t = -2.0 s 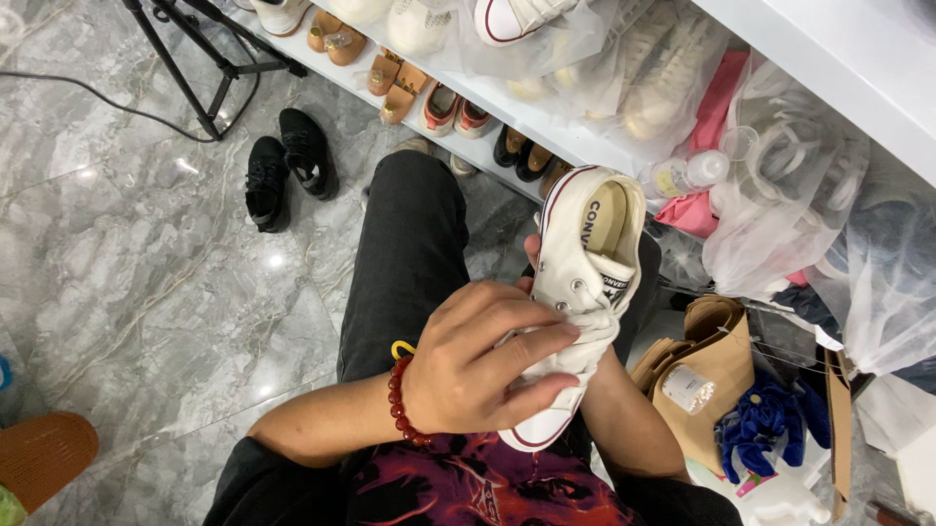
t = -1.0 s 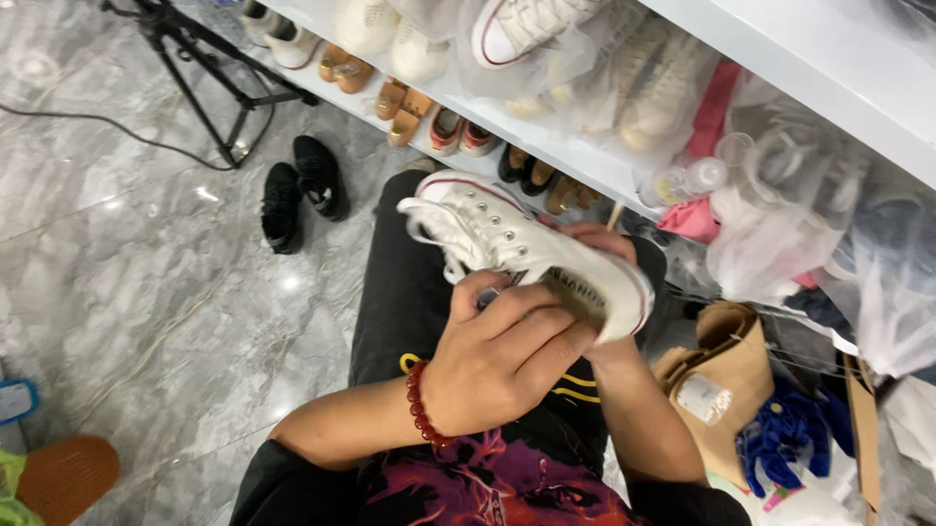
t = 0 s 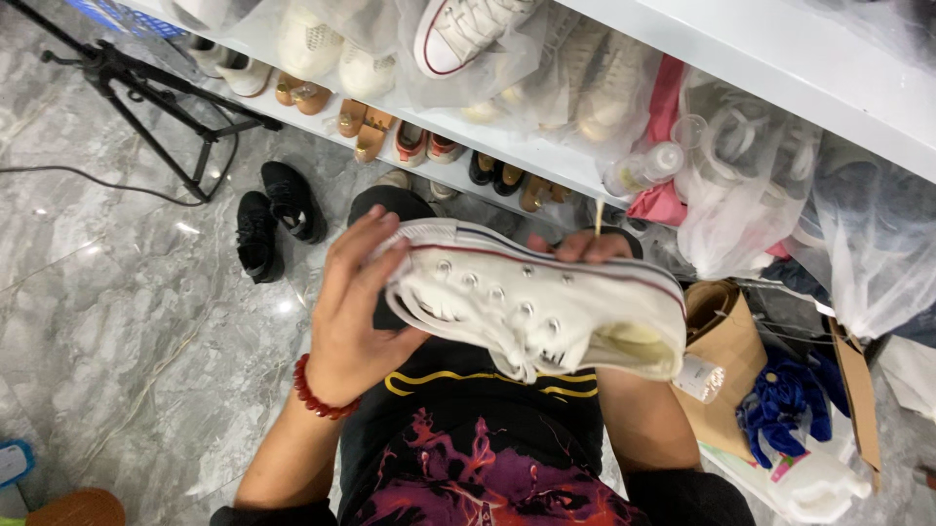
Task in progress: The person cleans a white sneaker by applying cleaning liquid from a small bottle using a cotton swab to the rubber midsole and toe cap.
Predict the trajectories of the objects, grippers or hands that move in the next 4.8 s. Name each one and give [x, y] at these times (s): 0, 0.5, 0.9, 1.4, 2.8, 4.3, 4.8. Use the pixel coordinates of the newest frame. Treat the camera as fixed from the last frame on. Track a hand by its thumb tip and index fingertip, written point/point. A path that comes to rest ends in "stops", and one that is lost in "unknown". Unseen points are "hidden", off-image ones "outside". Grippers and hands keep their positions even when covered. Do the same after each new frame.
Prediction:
white canvas sneaker with red and blue stripes: [529, 300] [548, 325] [561, 360] [573, 374] [472, 336] [463, 323] [460, 316]
cotton swab: [598, 218] [631, 237] [659, 284] [675, 301] [563, 306] [497, 370] [495, 325]
left hand: [434, 314]/[406, 244] [452, 312]/[452, 312] [490, 336]/[485, 360] [502, 346]/[493, 382] [460, 286]/[454, 299] [462, 274]/[446, 294] [461, 261]/[439, 284]
right hand: [620, 288]/[595, 264] [664, 313]/[635, 285] [668, 372]/[654, 339] [668, 381]/[670, 361] [558, 326]/[568, 286] [501, 360]/[504, 358] [501, 345]/[522, 357]

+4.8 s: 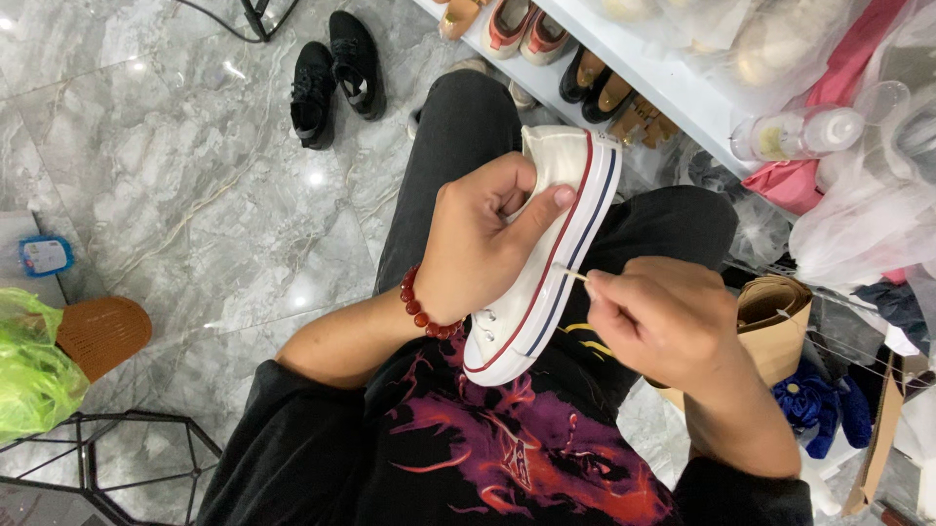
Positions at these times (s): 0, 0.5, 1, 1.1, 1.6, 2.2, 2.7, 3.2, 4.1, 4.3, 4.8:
white canvas sneaker with red and blue stripes: [544, 256] [539, 232] [541, 192] [549, 193] [561, 219] [548, 211] [548, 214] [544, 185] [535, 211] [534, 213] [533, 204]
cotton swab: [578, 276] [609, 285] hidden hidden hidden hidden [643, 310] [639, 267] [620, 299] [615, 307] [675, 244]
left hand: [565, 193]/[529, 214] [557, 160]/[532, 177] [544, 80]/[528, 93] [549, 107]/[545, 95] [561, 246]/[568, 120] [560, 181]/[525, 143] [554, 172]/[530, 156] [562, 136]/[538, 126] [539, 157]/[519, 154] [538, 156]/[519, 156] [535, 127]/[519, 127]
right hand: [577, 300]/[602, 320] [605, 290]/[608, 291] [597, 254]/[567, 203] [583, 260]/[562, 205] [636, 276]/[568, 212] [595, 314]/[581, 220] [641, 314]/[616, 293] [619, 256]/[612, 247] [588, 288]/[588, 275] [579, 298]/[585, 280] [657, 246]/[647, 216]

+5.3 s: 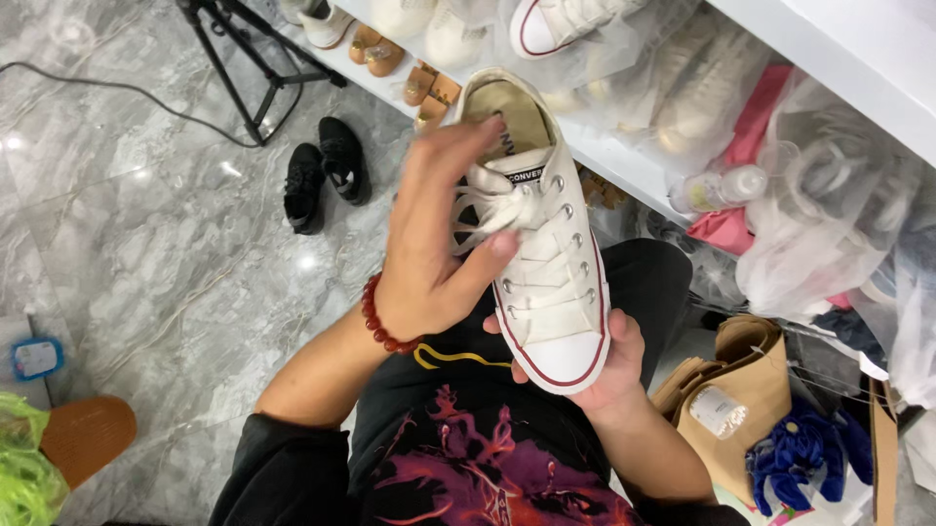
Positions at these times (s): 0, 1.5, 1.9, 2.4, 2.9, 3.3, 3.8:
white canvas sneaker with red and blue stripes: [538, 237] [571, 199] [538, 194] [544, 225] [542, 238] [541, 242] [548, 253]
left hand: [509, 230]/[483, 137] [533, 310]/[505, 214] [543, 279]/[476, 168] [541, 283]/[502, 187] [522, 295]/[505, 199] [525, 304]/[509, 205] [524, 324]/[514, 212]
right hand: [625, 312]/[526, 259] [609, 330]/[563, 240] [534, 350]/[548, 262] [586, 326]/[577, 310] [593, 298]/[594, 287] [593, 310]/[591, 303] [597, 334]/[595, 318]

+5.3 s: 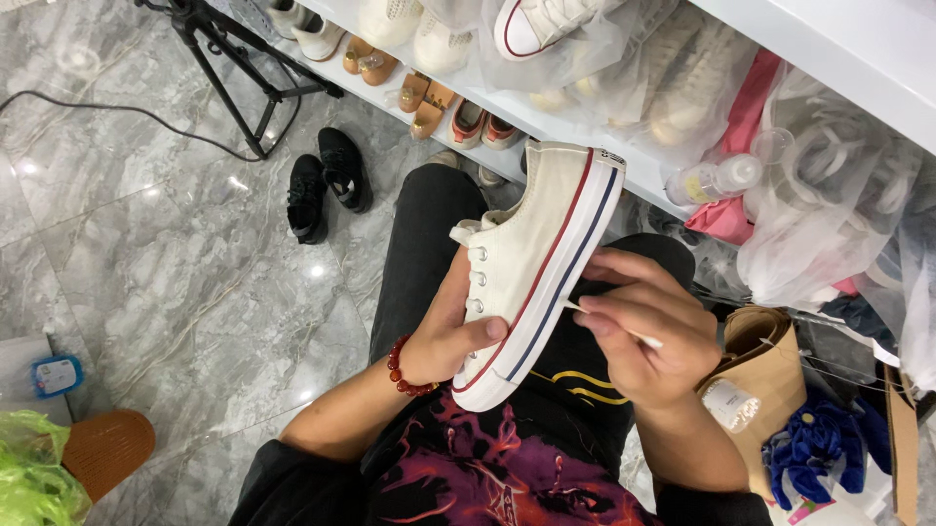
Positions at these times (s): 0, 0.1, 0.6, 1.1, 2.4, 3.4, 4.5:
white canvas sneaker with red and blue stripes: [534, 270] [530, 268] [523, 260] [518, 253] [482, 227] [479, 224] [482, 259]
cotton swab: [611, 323] [595, 349] [590, 332] [573, 351] [544, 349] [557, 330] [625, 280]
left hand: [502, 326]/[500, 225] [499, 322]/[501, 223] [498, 309]/[496, 216] [497, 293]/[491, 211] [483, 237]/[462, 182] [482, 236]/[461, 189] [453, 289]/[474, 236]
right hand: [582, 307]/[588, 294] [569, 336]/[571, 322] [566, 319]/[563, 300] [545, 330]/[543, 321] [521, 331]/[525, 328] [538, 311]/[540, 313] [621, 279]/[616, 280]

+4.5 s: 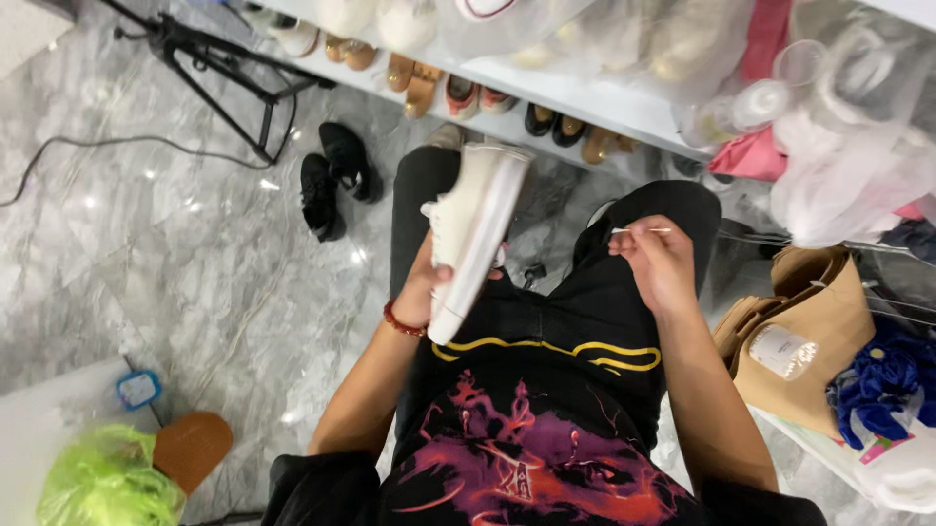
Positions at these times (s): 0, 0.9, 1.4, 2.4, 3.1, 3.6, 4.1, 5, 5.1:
white canvas sneaker with red and blue stripes: [474, 237] [523, 285] [530, 285] [521, 278] [502, 260] [464, 224] [461, 229] [459, 235] [462, 238]
cotton swab: [641, 229] [620, 304] [589, 319] [548, 302] [586, 299] [812, 186] [803, 80] [770, 74] [766, 74]
left hand: [444, 274]/[466, 213] [495, 345]/[494, 254] [507, 350]/[498, 254] [508, 336]/[490, 247] [501, 311]/[466, 221] [478, 261]/[447, 195] [470, 264]/[448, 204] stops
right hand: [636, 228]/[631, 231] [594, 292]/[600, 286] [576, 316]/[594, 302] [549, 311]/[562, 301] [571, 289]/[582, 290] [771, 186]/[786, 185] [803, 89]/[808, 79] [748, 123]/[759, 96] [749, 120]/[758, 94]

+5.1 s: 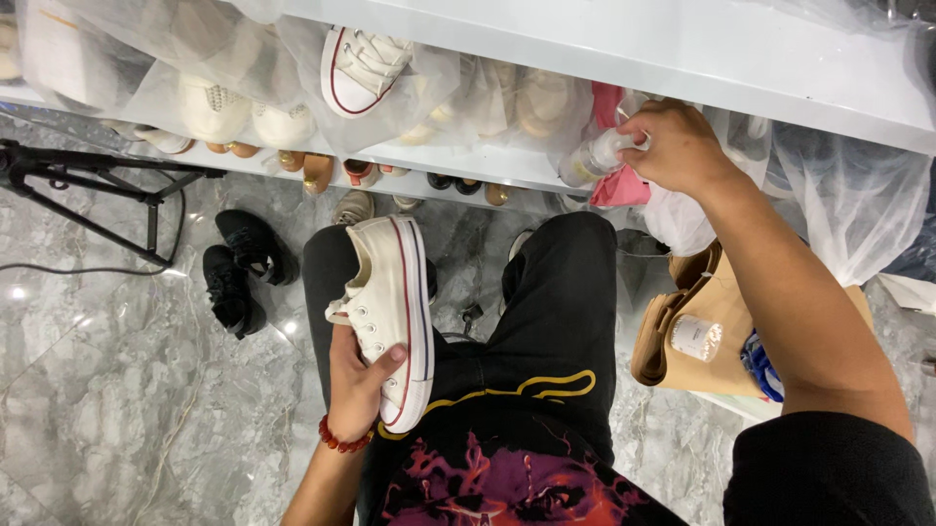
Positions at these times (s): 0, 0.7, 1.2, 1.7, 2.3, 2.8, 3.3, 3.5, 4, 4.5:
white canvas sneaker with red and blue stripes: [392, 319] [395, 326] [400, 327] [404, 327] [425, 340] [424, 338] [410, 339] stops
cotton swab: [626, 115] [641, 111] [652, 108] [632, 144] [568, 247] [477, 394] [453, 402] [455, 401] [448, 425] [458, 392]
left hand: [403, 344]/[373, 292] [408, 354]/[378, 302] [411, 357]/[383, 304] [416, 356]/[389, 303] [432, 385]/[394, 301] [422, 377]/[391, 297] [420, 378]/[374, 300] stops
right hand: [623, 155]/[624, 132] [628, 150]/[629, 127] [670, 128]/[655, 123] [647, 147]/[645, 146] [640, 185]/[632, 192] [467, 387]/[470, 386] [461, 419]/[466, 424] [462, 415]/[463, 421] [463, 411]/[463, 413] [466, 388]/[460, 388]

